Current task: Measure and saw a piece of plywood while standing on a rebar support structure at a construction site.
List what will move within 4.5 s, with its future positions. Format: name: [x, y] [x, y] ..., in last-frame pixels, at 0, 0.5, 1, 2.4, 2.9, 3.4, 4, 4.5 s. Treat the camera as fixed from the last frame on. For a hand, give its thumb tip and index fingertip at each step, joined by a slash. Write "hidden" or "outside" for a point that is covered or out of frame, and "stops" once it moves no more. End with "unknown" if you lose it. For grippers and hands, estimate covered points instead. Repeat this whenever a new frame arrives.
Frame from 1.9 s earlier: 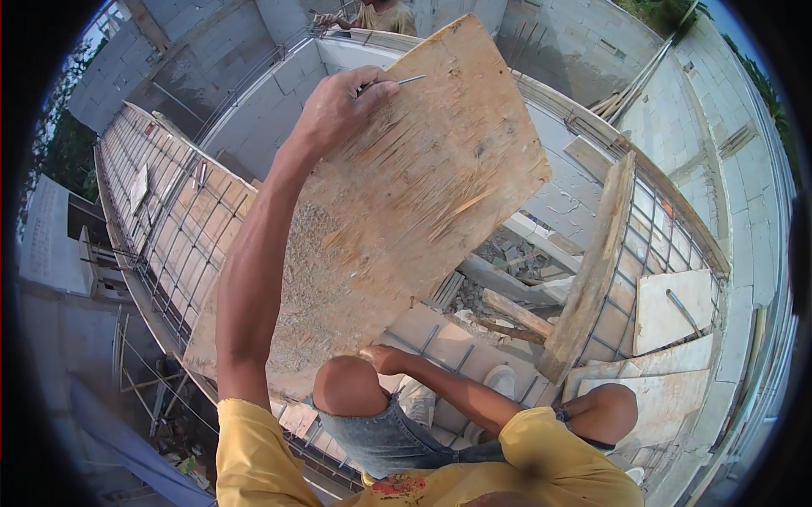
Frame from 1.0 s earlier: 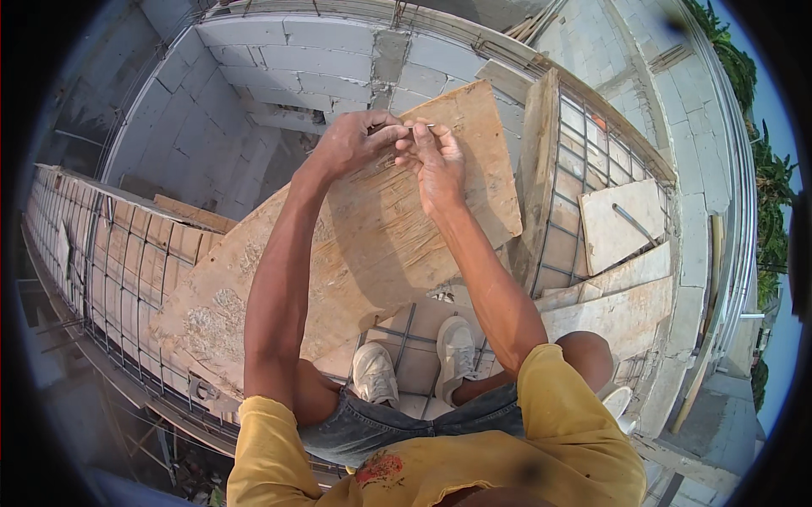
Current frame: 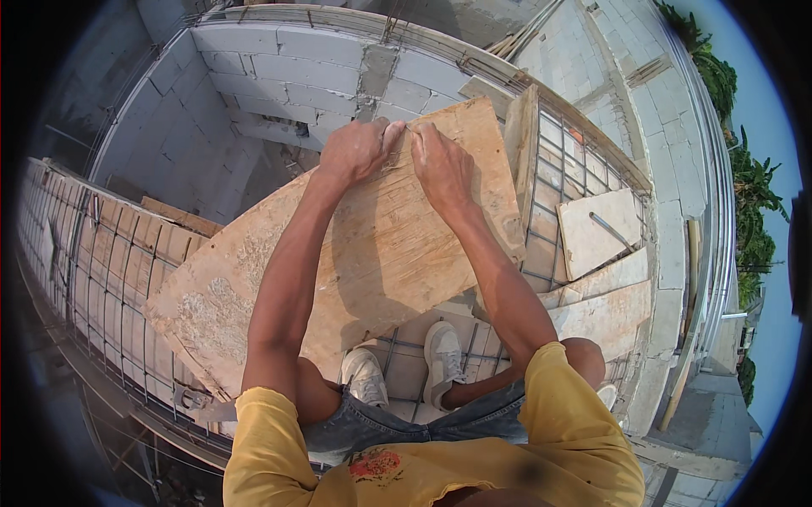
large plywood sheet: [340, 251] [339, 251] [333, 250] [327, 250] [334, 255] [314, 236] [295, 228] [302, 233]
steel nail: [414, 132] [403, 124] hidden [387, 126] [413, 154] [555, 189] hidden hidden
left hand: [399, 124]/[380, 138] [396, 121]/[375, 136] [396, 121]/[376, 136] [380, 118]/[362, 133] [396, 129]/[372, 141] [337, 109]/[326, 112] [321, 105]/[312, 101] [340, 114]/[334, 113]
right hand: [413, 139]/[422, 135] [404, 132]/[415, 133] [410, 142]/[411, 136] [393, 133]/[398, 128] [416, 169]/[421, 164] [564, 205]/[558, 193] [550, 362]/[552, 360] [606, 394]/[622, 396]

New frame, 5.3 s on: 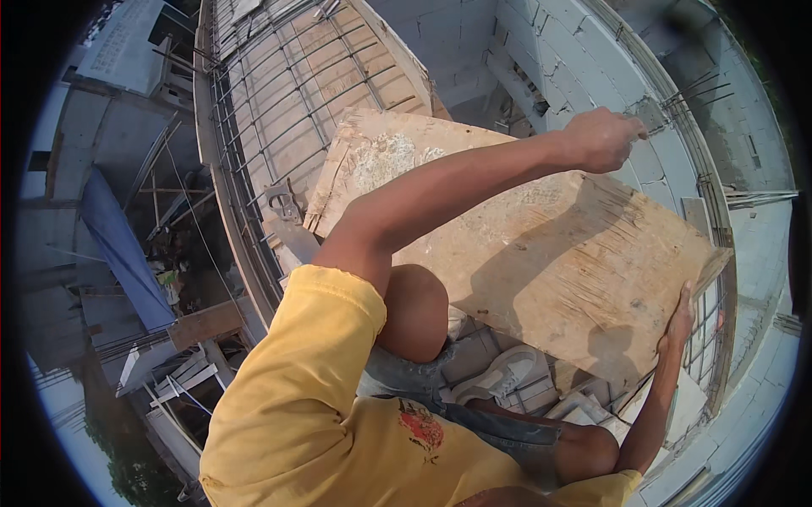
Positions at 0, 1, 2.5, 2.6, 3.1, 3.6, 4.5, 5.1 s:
large plywood sheet: [507, 234] [474, 251] stops
hand saw: [297, 238] [297, 238] [297, 238] [297, 238] [305, 247] [288, 240] [661, 240] [707, 298]
left hand: [625, 153]/[630, 141] [598, 176]/[595, 173] [341, 177]/[346, 172] [300, 226]/[300, 222] [313, 249]/[298, 246] [298, 258]/[287, 253] [632, 182]/[657, 179] [530, 204]/[509, 193]
right hand: [686, 283]/[672, 281] [624, 305]/[642, 302] [658, 330]/[669, 313] [677, 283]/[687, 265] [654, 289]/[665, 270] [646, 297]/[654, 278] [671, 310]/[689, 271] [688, 342]/[691, 338]

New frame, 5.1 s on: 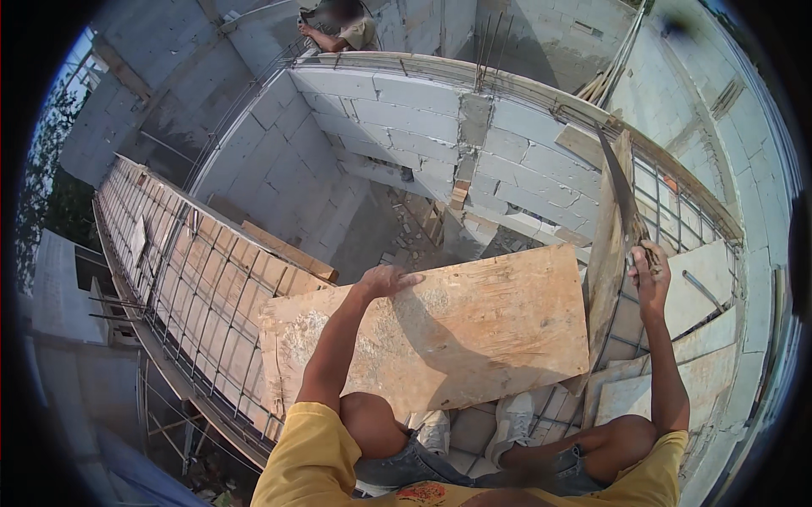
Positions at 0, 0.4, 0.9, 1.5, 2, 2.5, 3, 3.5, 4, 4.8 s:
large plywood sheet: [429, 336] [425, 347] [321, 322] [382, 375] [387, 369] [395, 368] [398, 377] stops
hand saw: [625, 200] [627, 192] [586, 159] [512, 192] [413, 257] [408, 310] [413, 314] [423, 332] [398, 298] [389, 296]
left hand: [421, 279]/[404, 281] [406, 291]/[389, 291] [286, 268]/[270, 292] [319, 337]/[313, 351] [367, 279]/[360, 279] [381, 275]/[379, 287] stops
right hand: [641, 252]/[643, 243] [641, 240]/[644, 230] [608, 197]/[610, 184] [553, 237]/[558, 214] [455, 301]/[466, 273] [451, 365]/[454, 335] [450, 372]/[460, 345] [465, 397]/[473, 369] [442, 354]/[449, 332] [424, 336]/[429, 313]

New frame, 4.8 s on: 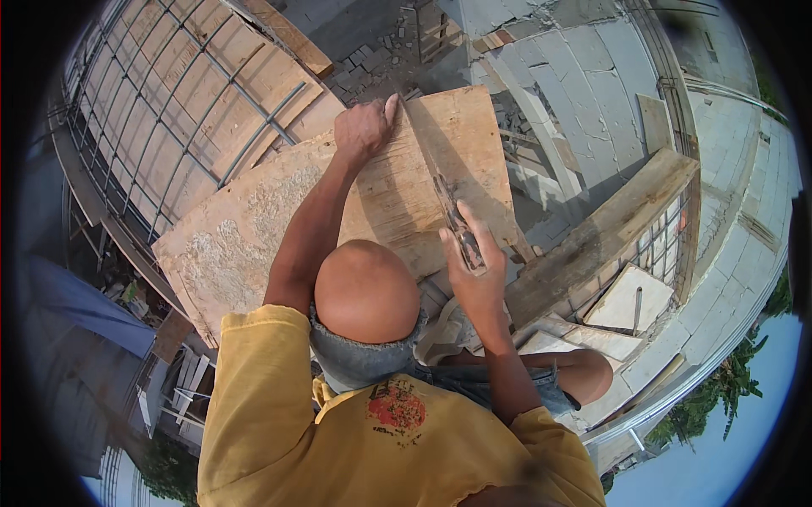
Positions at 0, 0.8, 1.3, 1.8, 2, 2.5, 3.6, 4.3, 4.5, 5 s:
hand saw: [429, 162] [448, 241] [448, 236] [445, 239] [396, 77] [394, 77] [449, 252] [404, 102] [440, 224] [448, 251]
right hand: [446, 235]/[461, 205] [458, 327]/[479, 297] [463, 327]/[481, 297] [457, 312]/[473, 281] [417, 173]/[431, 146] [426, 172]/[431, 138] [470, 334]/[478, 303] [438, 201]/[444, 165] [463, 311]/[470, 279] [464, 338]/[474, 306]

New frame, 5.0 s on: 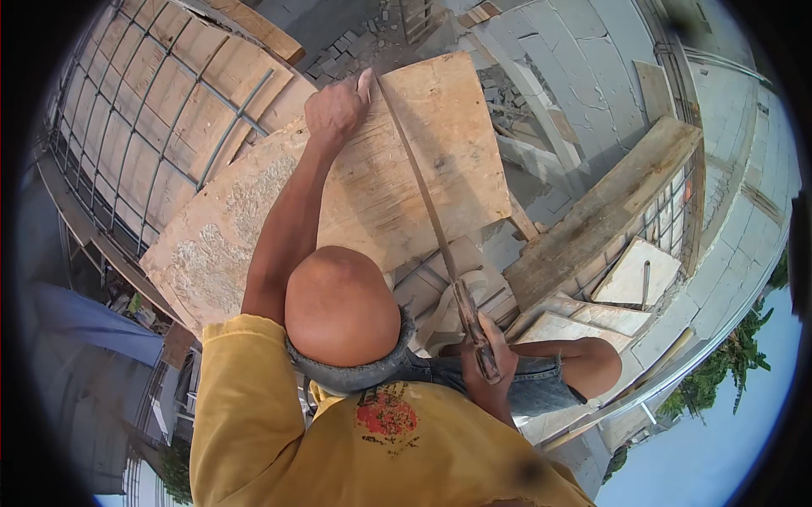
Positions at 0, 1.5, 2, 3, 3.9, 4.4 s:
large plywood sheet: [332, 190] [298, 214] [332, 281] stops
hand saw: [440, 236] [398, 81] [429, 114] [398, 171] outside outside
left hand: [371, 78]/[355, 94] [350, 63]/[343, 62] [414, 44]/[380, 23] [399, 110]/[332, 107] [279, 84]/[300, 20] [377, 225]/[392, 135]
right hand: [464, 329]/[473, 294] [462, 172]/[481, 134] [601, 187]/[582, 191] [562, 210]/[534, 194] [470, 238]/[519, 240] [483, 287]/[561, 221]

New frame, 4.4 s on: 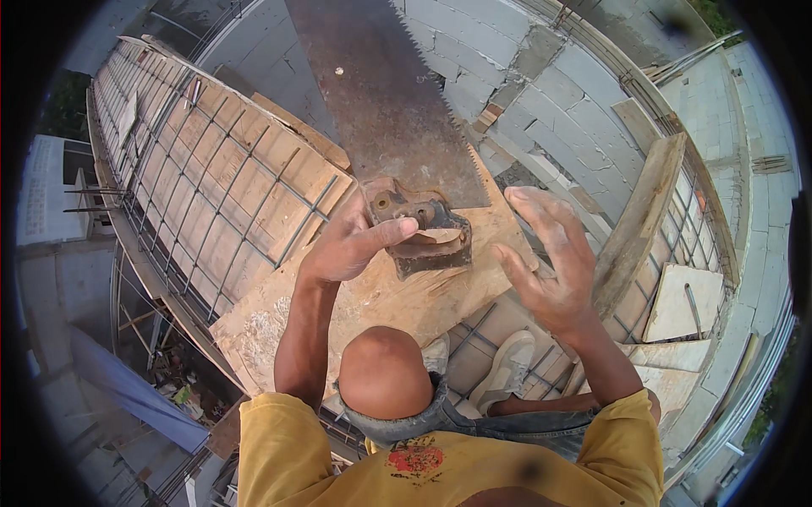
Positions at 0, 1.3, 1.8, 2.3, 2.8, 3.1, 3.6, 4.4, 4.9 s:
hand saw: [387, 108] [496, 150] [508, 133] [522, 128] [548, 108] [613, 108] [569, 78] [645, 97] [198, 242]
left hand: [420, 222]/[424, 185] [466, 247]/[453, 210] [447, 230]/[446, 200] [465, 209]/[462, 187] [479, 144]/[487, 148] [551, 101]/[553, 123] [533, 75]/[535, 75] [625, 105]/[600, 103] [202, 350]/[212, 328]
right hand: [487, 248]/[503, 181] [496, 216]/[489, 199] [503, 202]/[499, 183] [516, 189]/[509, 177] [547, 155]/[536, 144] [610, 138]/[598, 127] [609, 261]/[607, 247] [620, 284]/[622, 267] [619, 432]/[618, 404]

